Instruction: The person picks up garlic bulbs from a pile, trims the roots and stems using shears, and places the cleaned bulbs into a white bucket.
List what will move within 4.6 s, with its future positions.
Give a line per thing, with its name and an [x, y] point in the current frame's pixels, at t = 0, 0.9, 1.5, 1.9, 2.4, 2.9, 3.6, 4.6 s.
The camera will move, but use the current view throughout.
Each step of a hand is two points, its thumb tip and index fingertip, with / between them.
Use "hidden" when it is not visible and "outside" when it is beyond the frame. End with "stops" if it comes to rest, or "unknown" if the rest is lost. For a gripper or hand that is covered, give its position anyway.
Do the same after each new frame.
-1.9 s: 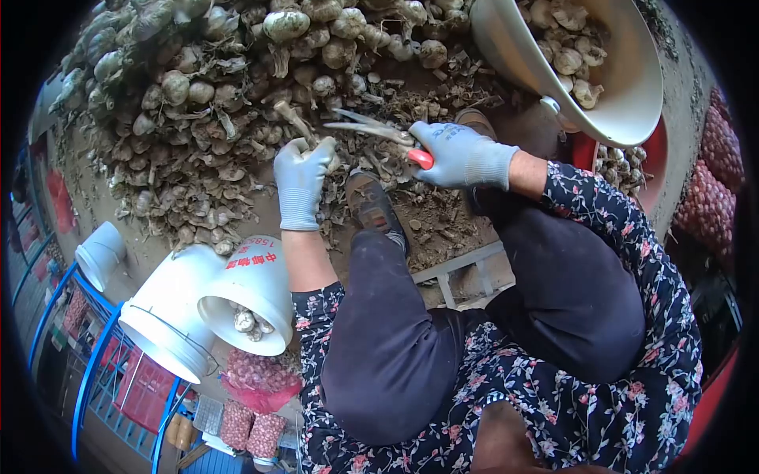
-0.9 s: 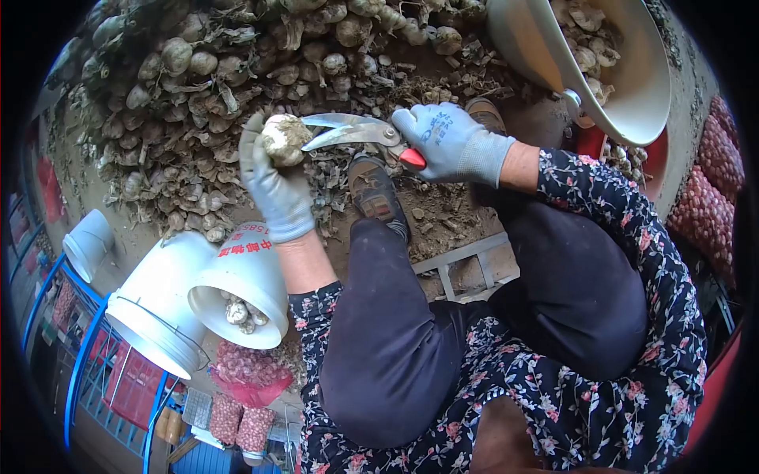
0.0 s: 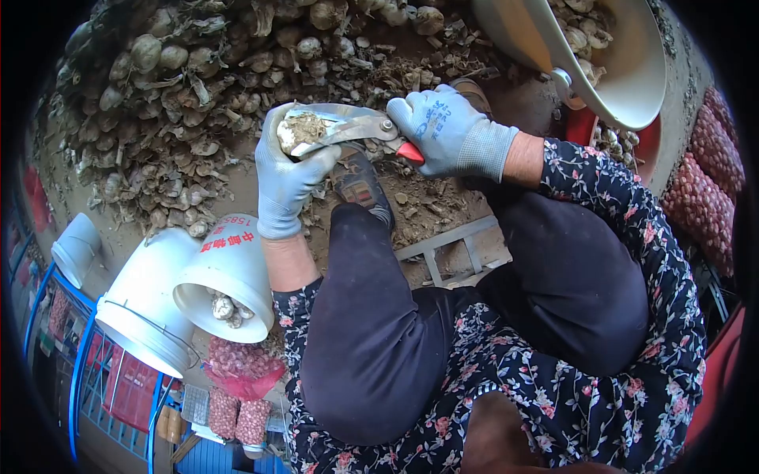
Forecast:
red-handled shears: [384, 127] [403, 84] [389, 58] [372, 82] [395, 117] [412, 76] outside [403, 93]
garlic bulb: outside outside [271, 36] [288, 67] [278, 106] [317, 94] [282, 32] [316, 140]
garlic bulb: hidden hidden hidden hidden hidden hidden [263, 0] [303, 100]
left hand: [334, 148]/[301, 108] [185, 196]/[154, 195] [312, 41]/[262, 21] [325, 80]/[270, 51] [247, 116]/[269, 82] [291, 89]/[310, 64] outside/[293, 1] [316, 112]/[314, 87]
right hand: [412, 154]/[402, 114] [412, 120]/[423, 102] [408, 87]/[415, 55] [397, 116]/[398, 80] [405, 160]/[397, 131] [408, 108]/[426, 105] outside [407, 127]/[417, 103]

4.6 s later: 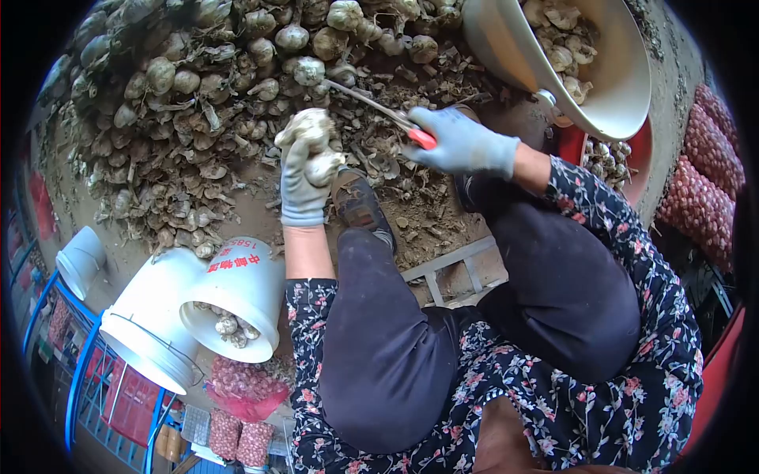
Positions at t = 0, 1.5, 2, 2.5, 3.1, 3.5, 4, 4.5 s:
red-handled shears: [401, 122] [411, 132] [418, 115] [400, 124] [379, 139] [389, 135] [395, 155] [429, 98]
garlic bulb: [321, 167] [258, 272] hidden hidden hidden hidden hidden hidden
garlic bulb: [308, 129] [218, 266] hidden hidden hidden hidden hidden hidden
garlic bulb: [310, 71] [310, 71] [312, 70] [313, 111] [300, 133] [314, 140] [333, 169] hidden
left hand: [321, 141]/[319, 116] [246, 269]/[232, 261] [323, 91]/[294, 61] [330, 129]/[314, 94] [334, 140]/[288, 111] [346, 148]/[325, 118] [352, 183]/[344, 159] [228, 194]/[202, 185]
right hand: [405, 154]/[414, 130] [425, 157]/[432, 141] [427, 145]/[439, 131] [416, 150]/[418, 119] [399, 168]/[399, 134] [411, 161]/[408, 128] [427, 175]/[425, 148] [430, 125]/[444, 119]

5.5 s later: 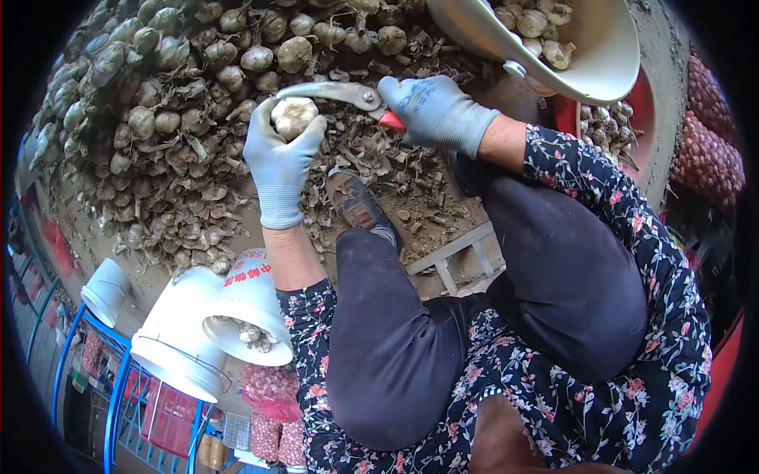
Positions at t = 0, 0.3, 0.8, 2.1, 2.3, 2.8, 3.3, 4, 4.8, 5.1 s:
red-handled shears: [366, 98] [374, 134] [396, 110] [366, 100] [360, 111] [381, 95] [373, 106] [381, 140] [368, 96] [347, 101]
garlic bulb: [294, 117] [275, 137] [281, 116] hidden hidden [304, 189] [300, 179] [266, 270] hidden hidden
garlic bulb: [294, 53] [294, 53] [294, 53] [278, 111] [281, 114] [307, 142] [269, 143] [236, 251] hidden hidden
garlic bulb: [256, 59] [256, 59] [256, 59] [256, 59] [256, 59] [256, 59] [256, 59] [256, 59] [270, 76] [284, 97]
left hand: [313, 119]/[285, 100] [284, 147]/[277, 115] [285, 92]/[270, 74] [300, 118]/[262, 101] [300, 121]/[266, 102] [317, 148]/[309, 123] [286, 161]/[265, 127] [259, 254]/[247, 234] [289, 72]/[255, 65] [298, 104]/[270, 83]
right hand: [396, 126]/[397, 97] [382, 171]/[377, 140] [403, 143]/[421, 140] [391, 123]/[391, 89] [387, 136]/[384, 100] [399, 121]/[405, 104] [386, 143]/[399, 136] [396, 176]/[415, 175] [375, 131]/[390, 109] [359, 132]/[371, 111]

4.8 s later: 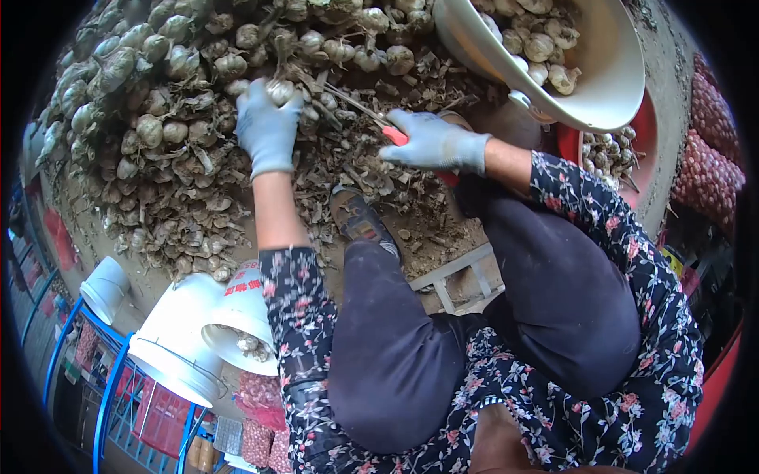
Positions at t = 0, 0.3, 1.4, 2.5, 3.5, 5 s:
red-handled shears: [376, 118] [355, 123] [364, 150] [370, 140] [334, 158] [356, 189]
garlic bulb: [280, 92] [293, 115] [296, 160] hidden hidden hidden
garlic bulb: [149, 130] [149, 130] [149, 130] [147, 129] [243, 186] [260, 300]
left hand: [299, 90]/[265, 80] [307, 123]/[280, 100] [328, 173]/[292, 134] [159, 125]/[129, 137] [263, 189]/[224, 164] [276, 305]/[258, 274]
right hand: [381, 155]/[397, 132] [366, 155]/[379, 133] [387, 173]/[378, 131] [385, 171]/[396, 149] [353, 185]/[358, 154] [397, 205]/[384, 181]

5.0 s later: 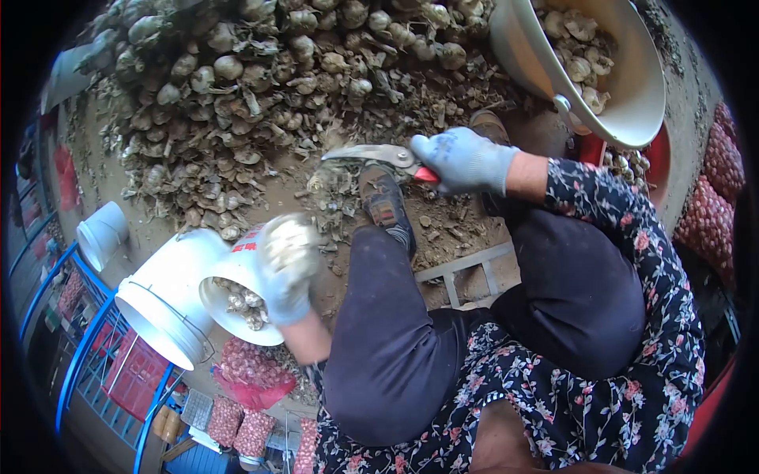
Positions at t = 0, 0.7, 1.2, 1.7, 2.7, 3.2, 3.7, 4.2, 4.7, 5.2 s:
red-handled shears: [400, 158] [403, 127] [363, 108] [388, 126] [390, 142] [415, 133] [408, 133] [373, 111] [374, 123] [414, 112]
garlic bulb: [228, 68] [229, 73] [304, 118] [301, 128] [322, 143] [215, 300] hidden hidden hidden hidden
garlic bulb: hidden hidden hidden hidden [227, 73] [227, 73] [226, 72] [276, 111] [303, 118] [308, 133]
left hand: [303, 251]/[290, 218] [246, 79]/[220, 69] [314, 114]/[296, 105] [316, 142]/[294, 106] [347, 152]/[318, 126] [217, 293]/[199, 298] [241, 65]/[213, 83] [299, 120]/[277, 96] [319, 128]/[299, 110] [317, 140]/[314, 116]
right hand: [436, 180]/[428, 155] [419, 152]/[424, 134] [388, 139]/[393, 113] [405, 156]/[409, 119] [411, 170]/[414, 136] [429, 162]/[441, 143] [425, 161]/[435, 140] [398, 135]/[397, 104] [396, 151]/[400, 122] [423, 148]/[431, 128]

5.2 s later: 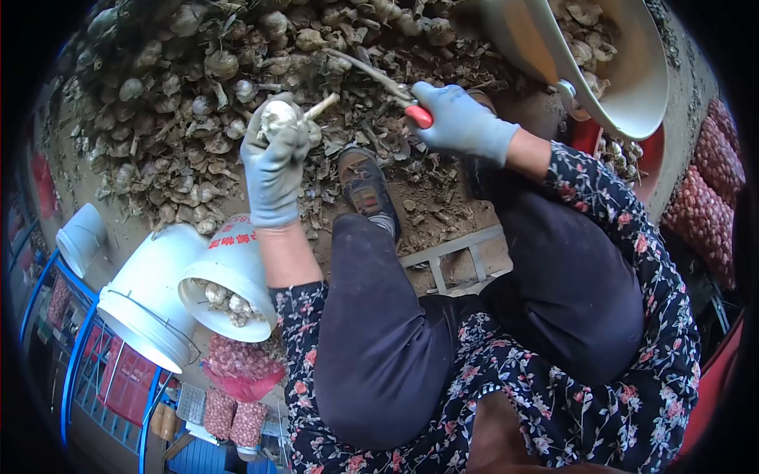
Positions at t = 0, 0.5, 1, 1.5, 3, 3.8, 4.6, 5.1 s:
red-handled shears: [400, 91] [376, 135] [398, 134] [381, 135] [412, 120] [389, 107] [355, 101] [400, 102]
garlic bulb: [279, 120] [287, 139] [306, 129] [313, 128] [216, 273] hidden hidden hidden
garlic bulb: [221, 65] [221, 65] [221, 65] [221, 65] [221, 65] [226, 80] [251, 115] [300, 124]
left hand: [290, 127]/[287, 99] [294, 146]/[278, 122] [322, 132]/[291, 125] [332, 141]/[315, 130] [230, 262]/[213, 251] [238, 79]/[219, 84] [291, 125]/[243, 92] [316, 146]/[308, 105]
right hand: [409, 131]/[418, 109] [385, 173]/[407, 167] [408, 163]/[417, 144] [396, 161]/[401, 145] [427, 145]/[434, 130] [412, 135]/[409, 108] [376, 130]/[376, 88] [423, 133]/[424, 109]

